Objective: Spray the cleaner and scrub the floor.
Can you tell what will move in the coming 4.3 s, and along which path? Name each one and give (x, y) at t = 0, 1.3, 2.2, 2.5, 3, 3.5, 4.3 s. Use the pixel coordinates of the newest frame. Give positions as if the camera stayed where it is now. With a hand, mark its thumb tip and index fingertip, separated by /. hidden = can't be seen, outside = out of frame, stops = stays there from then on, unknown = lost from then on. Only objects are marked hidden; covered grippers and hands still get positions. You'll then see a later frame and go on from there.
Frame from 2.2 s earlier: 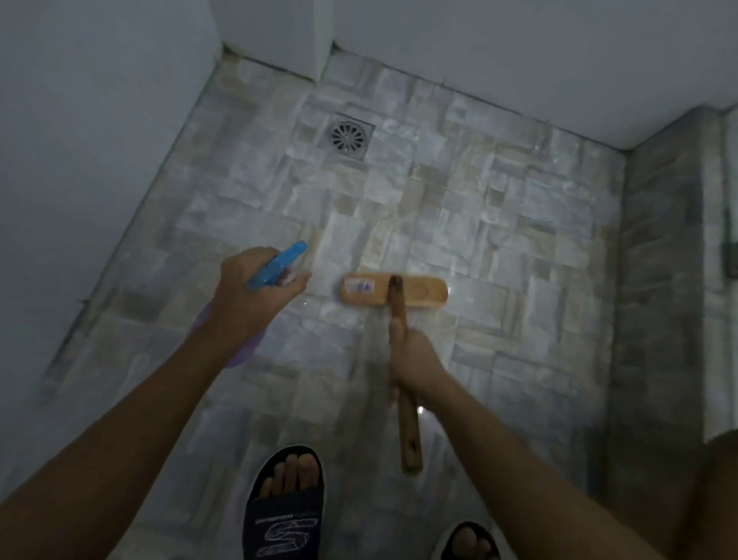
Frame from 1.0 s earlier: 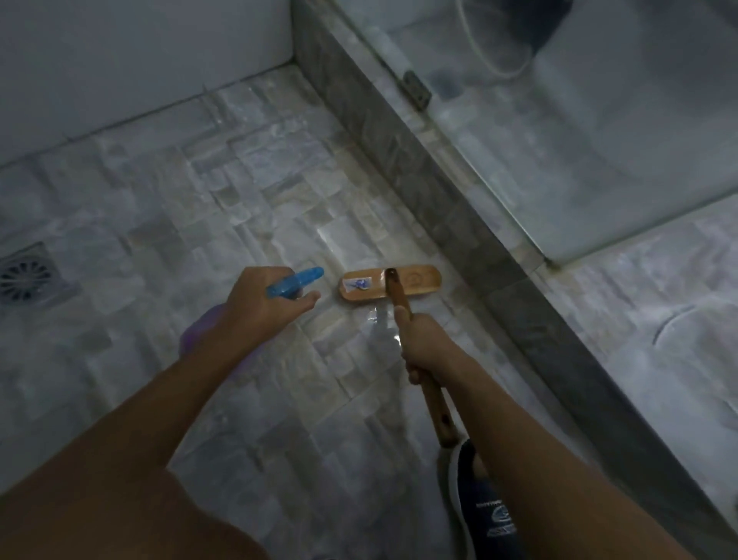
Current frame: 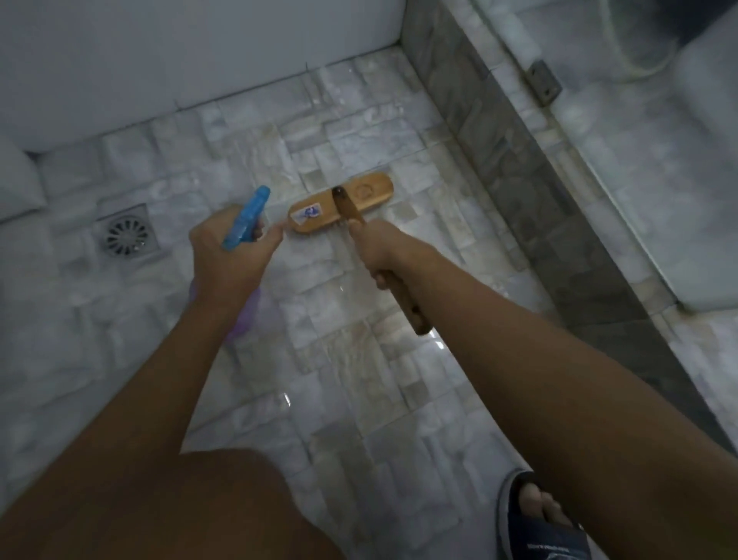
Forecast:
purple spray bottle with blue nozzle: (232, 277) (215, 283) (337, 246) (331, 246) (313, 224) (297, 176) (310, 155)
wooden long-handled scrub brush: (348, 210) (306, 226) (470, 267) (471, 264) (441, 206) (429, 172) (418, 142)
left hand: (277, 223)/(261, 236) (251, 220)/(238, 236) (410, 213)/(383, 217) (398, 208)/(372, 208) (360, 172)/(341, 182) (348, 121)/(325, 122) (341, 105)/(322, 116)
right hand: (351, 220)/(357, 253) (309, 240)/(318, 263) (474, 274)/(472, 307) (473, 271)/(469, 303) (449, 228)/(438, 242) (431, 204)/(439, 217) (432, 150)/(428, 174)

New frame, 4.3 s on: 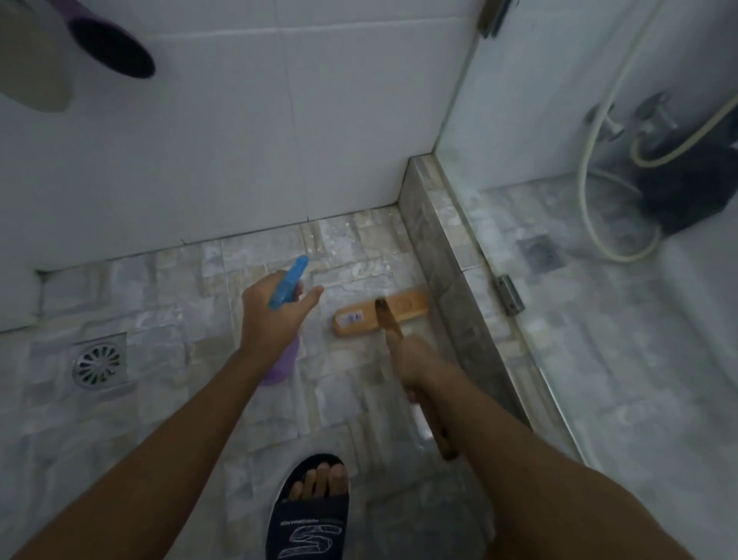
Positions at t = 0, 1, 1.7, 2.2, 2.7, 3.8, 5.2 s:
purple spray bottle with blue nozzle: (277, 335) (281, 318) (244, 316) (231, 316) (224, 315) (226, 314) (212, 347)
wooden long-handled scrub brush: (389, 323) (393, 319) (379, 274) (379, 276) (350, 225) (372, 259) (337, 301)
left hand: (316, 290)/(297, 298) (332, 279)/(315, 278) (280, 271)/(266, 285) (252, 266)/(241, 277) (240, 265)/(231, 277) (244, 267)/(235, 277) (243, 302)/(225, 305)
right hand: (399, 338)/(396, 353) (396, 329)/(401, 363) (391, 304)/(389, 301) (392, 295)/(401, 307) (366, 257)/(351, 250) (377, 266)/(384, 294) (339, 310)/(350, 327)

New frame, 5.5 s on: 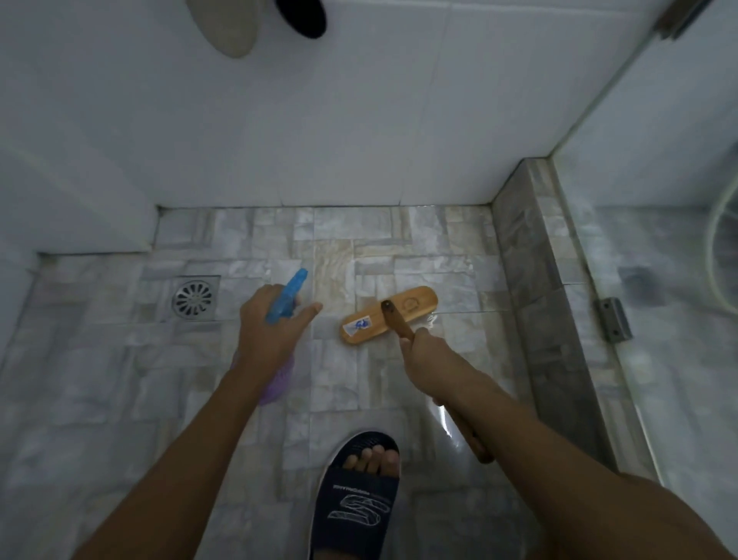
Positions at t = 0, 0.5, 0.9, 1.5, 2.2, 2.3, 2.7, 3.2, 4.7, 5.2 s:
purple spray bottle with blue nozzle: (272, 349) (249, 344) (244, 323) (246, 324) (248, 319) (248, 318) (247, 320) (240, 322) (95, 348) (87, 349)
wooden long-handled scrub brush: (398, 323) (376, 331) (335, 228) (342, 231) (432, 215) (418, 216) (441, 212) (457, 212) (323, 226) (329, 215)
left hand: (315, 306)/(294, 311) (296, 290)/(277, 311) (246, 263)/(245, 279) (252, 269)/(251, 288) (254, 260)/(250, 285) (252, 261)/(248, 284) (250, 264)/(247, 281) (244, 269)/(243, 288) (108, 279)/(107, 308) (96, 283)/(96, 311)
right hand: (404, 336)/(411, 347) (392, 354)/(394, 354) (344, 254)/(345, 256) (344, 245)/(345, 251) (435, 240)/(428, 249) (421, 242)/(416, 256) (447, 233)/(443, 251) (457, 229)/(457, 248) (327, 255)/(326, 269) (333, 251)/(322, 254)

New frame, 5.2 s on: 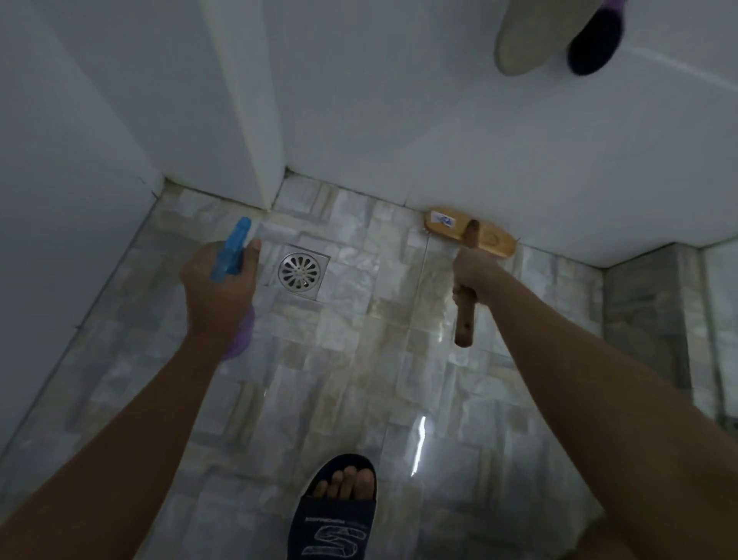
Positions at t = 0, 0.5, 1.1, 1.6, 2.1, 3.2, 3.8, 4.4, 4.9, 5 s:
purple spray bottle with blue nozzle: (226, 303) (222, 307) (221, 305) (228, 293) (231, 297) (228, 295) (218, 297) (227, 294) (253, 356) (255, 379)
wooden long-handled scrub brush: (470, 238) (359, 209) (356, 221) (394, 266) (389, 260) (442, 256) (330, 220) (315, 213) (409, 313) (407, 318)
left hand: (252, 241)/(240, 267) (237, 244)/(229, 268) (244, 246)/(234, 266) (288, 243)/(266, 260) (281, 245)/(262, 262) (258, 229)/(248, 258) (229, 225)/(230, 246) (253, 230)/(248, 254) (290, 306)/(278, 321) (288, 322)/(278, 338)
right hand: (457, 273)/(453, 274) (364, 235)/(358, 239) (360, 223)/(382, 241) (399, 272)/(419, 292) (395, 268)/(413, 289) (452, 260)/(472, 283) (342, 226)/(369, 241) (322, 220)/(343, 234) (418, 324)/(434, 344) (414, 329)/(429, 351)

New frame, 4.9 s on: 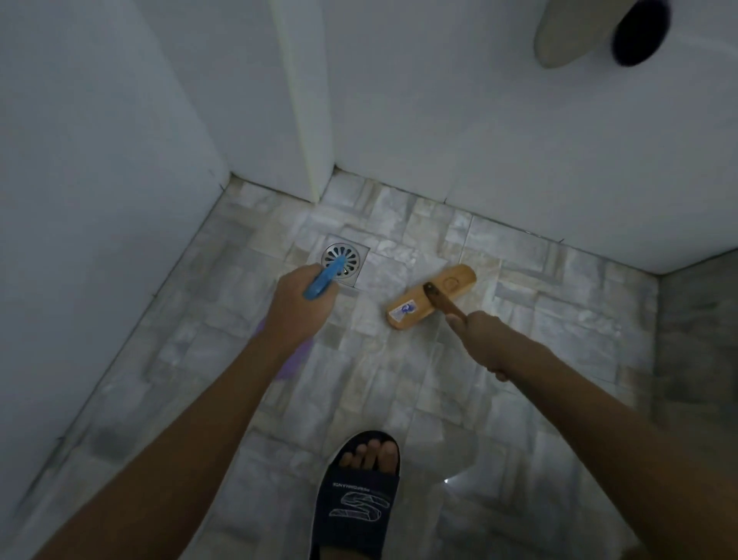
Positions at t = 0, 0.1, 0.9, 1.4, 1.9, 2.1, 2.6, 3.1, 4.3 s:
purple spray bottle with blue nozzle: (295, 327) (295, 348) (294, 370) (300, 371) (298, 369) (301, 366) (264, 312) (270, 306) (437, 325)
wooden long-handled scrub brush: (442, 303) (440, 307) (432, 310) (431, 310) (428, 307) (427, 306) (396, 295) (399, 297) (552, 348)
left hand: (331, 284)/(319, 297) (328, 300)/(318, 313) (342, 309)/(321, 339) (357, 314)/(329, 339) (356, 313)/(330, 334) (359, 308)/(332, 331) (275, 260)/(274, 281) (290, 257)/(284, 275) (471, 286)/(458, 298)
right hand: (449, 313)/(465, 335) (446, 317)/(460, 341) (438, 319)/(451, 340) (437, 318)/(450, 341) (433, 317)/(447, 340) (431, 316)/(447, 339) (403, 304)/(414, 319) (405, 305)/(416, 331) (548, 376)/(534, 389)

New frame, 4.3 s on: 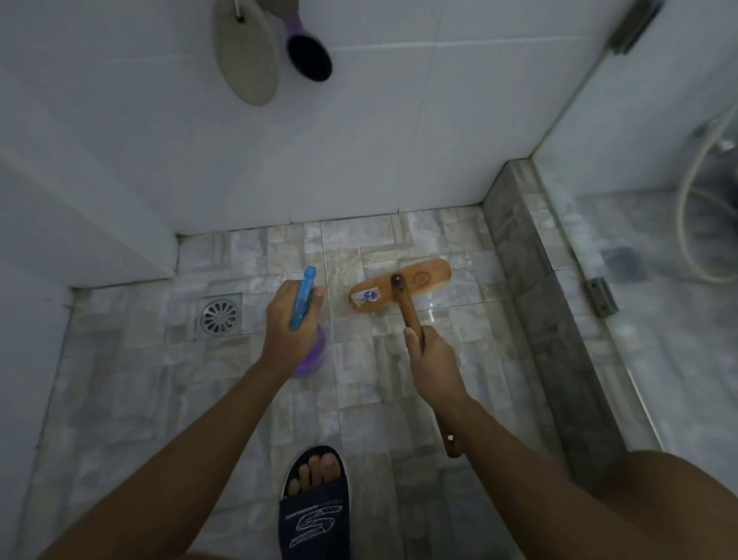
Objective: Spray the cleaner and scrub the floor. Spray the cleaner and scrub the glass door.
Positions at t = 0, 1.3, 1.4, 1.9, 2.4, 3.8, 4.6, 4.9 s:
wooden long-handled scrub brush: (406, 304) outside hidden hidden hidden hidden hidden hidden
right hand: (411, 328)/(409, 343) outside unknown

